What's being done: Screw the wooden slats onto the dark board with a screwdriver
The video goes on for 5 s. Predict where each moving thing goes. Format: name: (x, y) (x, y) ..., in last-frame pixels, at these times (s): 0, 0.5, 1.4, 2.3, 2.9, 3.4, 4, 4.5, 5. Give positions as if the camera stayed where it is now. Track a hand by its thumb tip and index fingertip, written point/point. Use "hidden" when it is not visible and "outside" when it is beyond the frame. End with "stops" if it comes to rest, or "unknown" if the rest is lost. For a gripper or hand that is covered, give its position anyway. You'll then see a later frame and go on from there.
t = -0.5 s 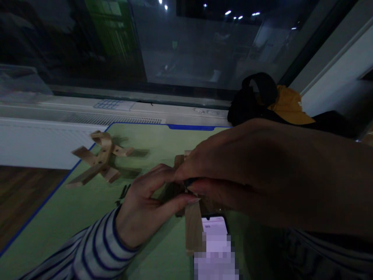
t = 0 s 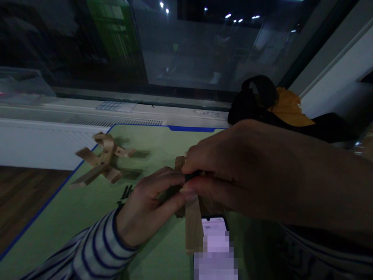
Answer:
short black screwdriver: (193, 176) (187, 187) (189, 178) (192, 184) (189, 180) (190, 188) hidden hidden hidden
left hand: (190, 193)/(190, 193) (190, 190)/(192, 188) (189, 189)/(192, 192) (188, 187)/(197, 183) (189, 189)/(191, 187) (188, 191)/(195, 182) (188, 190)/(197, 194) (187, 190)/(193, 187) (186, 189)/(191, 184)
right hand: (197, 183)/(198, 183) (204, 186)/(191, 189) (204, 181)/(194, 179) (208, 179)/(199, 177) (201, 183)/(186, 182) (197, 184)/(188, 181) (196, 179)/(177, 167) (198, 192)/(180, 178) (191, 186)/(185, 178)

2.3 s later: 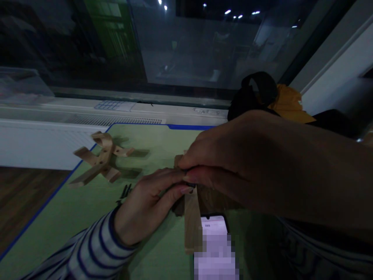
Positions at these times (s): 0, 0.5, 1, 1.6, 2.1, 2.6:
left hand: (187, 186)/(197, 181) (188, 188)/(190, 185) (188, 190)/(194, 180) (187, 189)/(196, 192) (186, 188)/(192, 185) (185, 188)/(190, 182)
right hand: (206, 177)/(197, 175) (199, 181)/(185, 181) (195, 182)/(186, 179) (194, 177)/(175, 165) (197, 191)/(179, 176) (189, 185)/(184, 177)

